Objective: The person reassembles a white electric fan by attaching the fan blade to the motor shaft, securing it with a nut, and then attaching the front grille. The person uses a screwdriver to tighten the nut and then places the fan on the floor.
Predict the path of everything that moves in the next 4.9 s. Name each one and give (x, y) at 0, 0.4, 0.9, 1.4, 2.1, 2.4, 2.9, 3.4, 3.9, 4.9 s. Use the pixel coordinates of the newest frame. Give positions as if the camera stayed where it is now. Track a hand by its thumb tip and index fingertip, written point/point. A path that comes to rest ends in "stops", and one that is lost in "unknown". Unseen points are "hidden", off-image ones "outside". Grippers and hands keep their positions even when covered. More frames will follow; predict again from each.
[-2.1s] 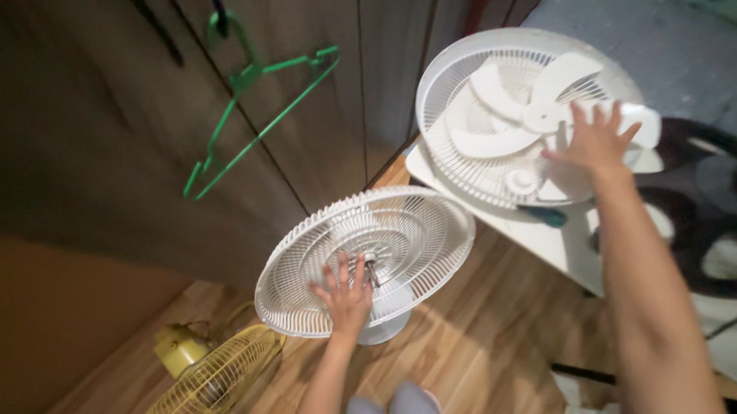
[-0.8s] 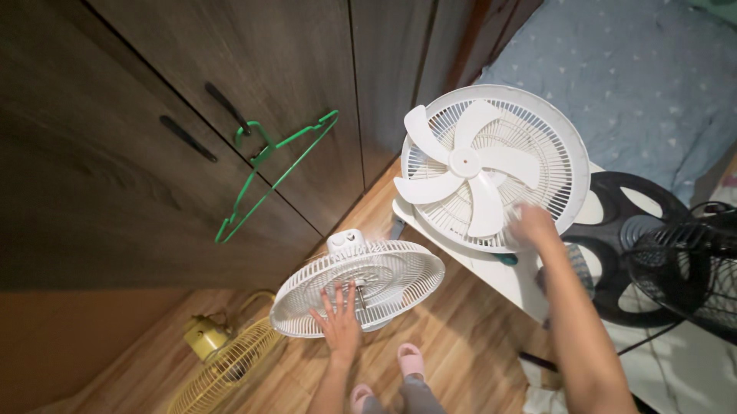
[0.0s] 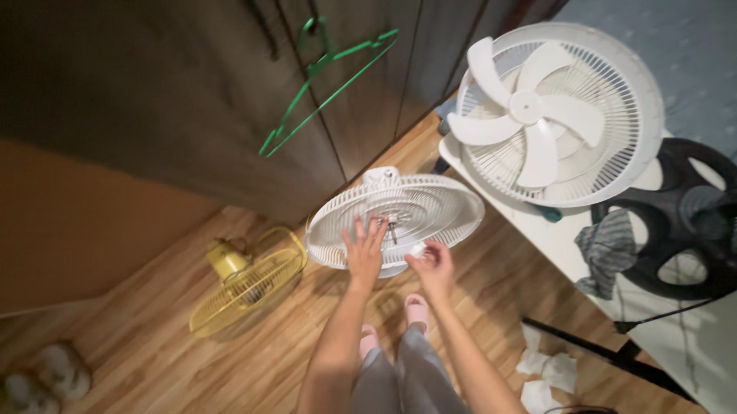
white plastic retaining nut: (419, 250) (396, 238) (393, 230) stops
right hand: (407, 256)/(426, 242) (389, 239)/(409, 234) (385, 231)/(405, 226) (384, 233)/(399, 225) (386, 227)/(405, 225) (394, 225)/(406, 228) (407, 223)/(394, 226) (408, 227)/(398, 234) (387, 240)/(395, 223) (412, 224)/(413, 225)

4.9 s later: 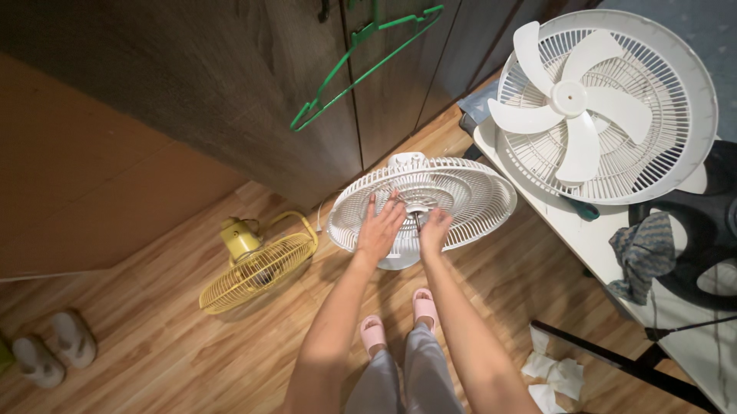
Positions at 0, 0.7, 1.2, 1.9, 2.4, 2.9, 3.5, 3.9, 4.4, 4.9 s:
right hand: (435, 207)/(434, 210) (418, 207)/(424, 212) (426, 209)/(436, 207) (401, 214)/(424, 206) (424, 205)/(414, 215) (402, 223)/(408, 208) (410, 207)/(422, 213) (415, 210)/(430, 210) (429, 206)/(422, 210) (402, 216)/(417, 201)

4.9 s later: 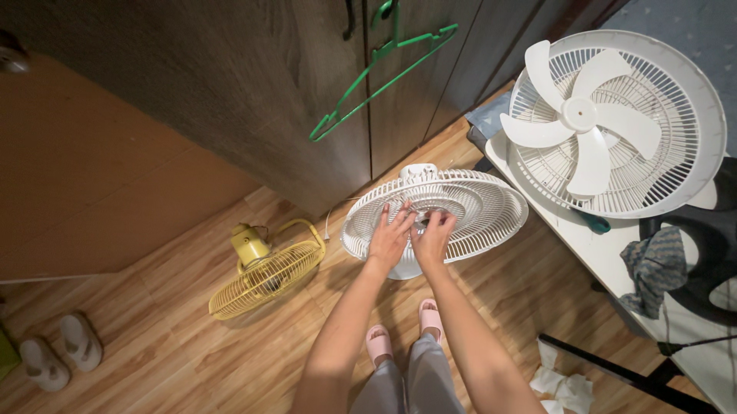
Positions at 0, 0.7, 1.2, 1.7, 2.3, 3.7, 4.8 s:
white five-blade fan propeller: (579, 114) (579, 114) (579, 114) (579, 114) (579, 114) (499, 174) (435, 300)
left hand: (404, 239)/(409, 221) (404, 240)/(409, 225) (404, 242)/(412, 223) (405, 243)/(417, 219) (406, 240)/(416, 215) (434, 280)/(429, 289) (416, 301)/(435, 290)
right hand: (413, 227)/(429, 213) (426, 216)/(437, 223) (438, 214)/(428, 218) (441, 214)/(428, 217) (454, 229)/(444, 235) (590, 194)/(592, 185) outside/(459, 401)

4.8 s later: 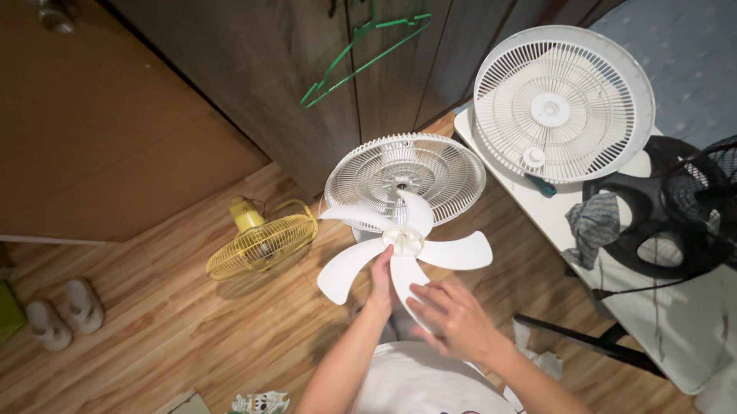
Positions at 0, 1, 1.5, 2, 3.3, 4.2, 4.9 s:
white five-blade fan propeller: (403, 240) (395, 251) (407, 236) (407, 231) (409, 222) stops
left hand: (389, 247)/(407, 240) (381, 245)/(394, 242) (399, 234)/(395, 232) (399, 234)/(397, 231) (404, 220)/(400, 216) (398, 223)/(394, 222) (392, 223)/(384, 205)
right hand: (416, 330)/(411, 300) (451, 279)/(441, 252) (433, 235)/(431, 227) (439, 223)/(431, 216) (439, 222)/(433, 216) (413, 219)/(410, 205) (422, 213)/(415, 205)

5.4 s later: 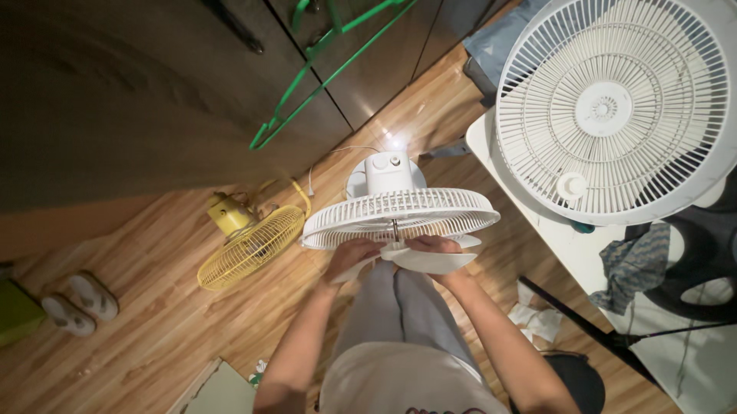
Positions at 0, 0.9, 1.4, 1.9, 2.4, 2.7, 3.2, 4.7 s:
white five-blade fan propeller: (397, 251) (397, 251) (396, 242) (396, 239) (395, 241) (397, 244) (404, 240) (439, 282)
white stand fan with rear grille: (400, 215) (400, 215) (400, 215) (400, 215) (400, 215) (402, 215) (410, 214) (435, 253)
left hand: (379, 256)/(383, 245) (376, 253)/(378, 244) (371, 245)/(375, 237) (373, 242)/(368, 231) (322, 221)/(322, 206) (408, 182)/(406, 171) (418, 184)/(422, 198) (444, 228)/(432, 237)
right hand: (411, 255)/(407, 241) (411, 254)/(407, 243) (410, 249)/(406, 233) (409, 246)/(405, 228) (412, 246)/(427, 228) (407, 255)/(418, 252) (400, 248)/(421, 240) (440, 265)/(429, 256)

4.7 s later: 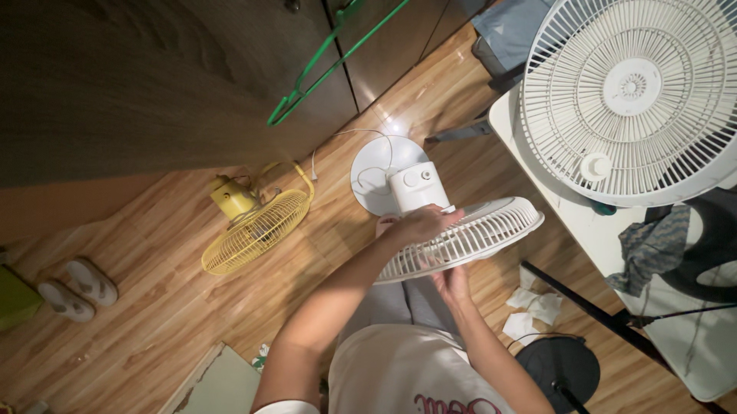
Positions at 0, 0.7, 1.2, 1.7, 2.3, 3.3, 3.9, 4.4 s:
white five-blade fan propeller: (451, 265) (456, 267) (459, 252) (455, 246) (455, 234) (447, 246) (434, 222) (427, 234)
white stand fan with rear grille: (447, 236) (450, 240) (454, 230) (450, 223) (447, 210) (438, 216) (430, 189) (425, 199)
left hand: (462, 211)/(446, 220) (470, 212)/(462, 218) (461, 220)/(451, 211) (457, 212)/(443, 205) (433, 199)/(430, 198) (400, 199)/(394, 194) (433, 247)/(409, 226) (428, 239)/(402, 221)
right hand: (454, 247)/(441, 239) (453, 250)/(443, 241) (471, 242)/(443, 233) (456, 248)/(450, 240) (429, 245)/(470, 229) (447, 254)/(460, 232) (433, 238)/(450, 215) (430, 236)/(443, 218)

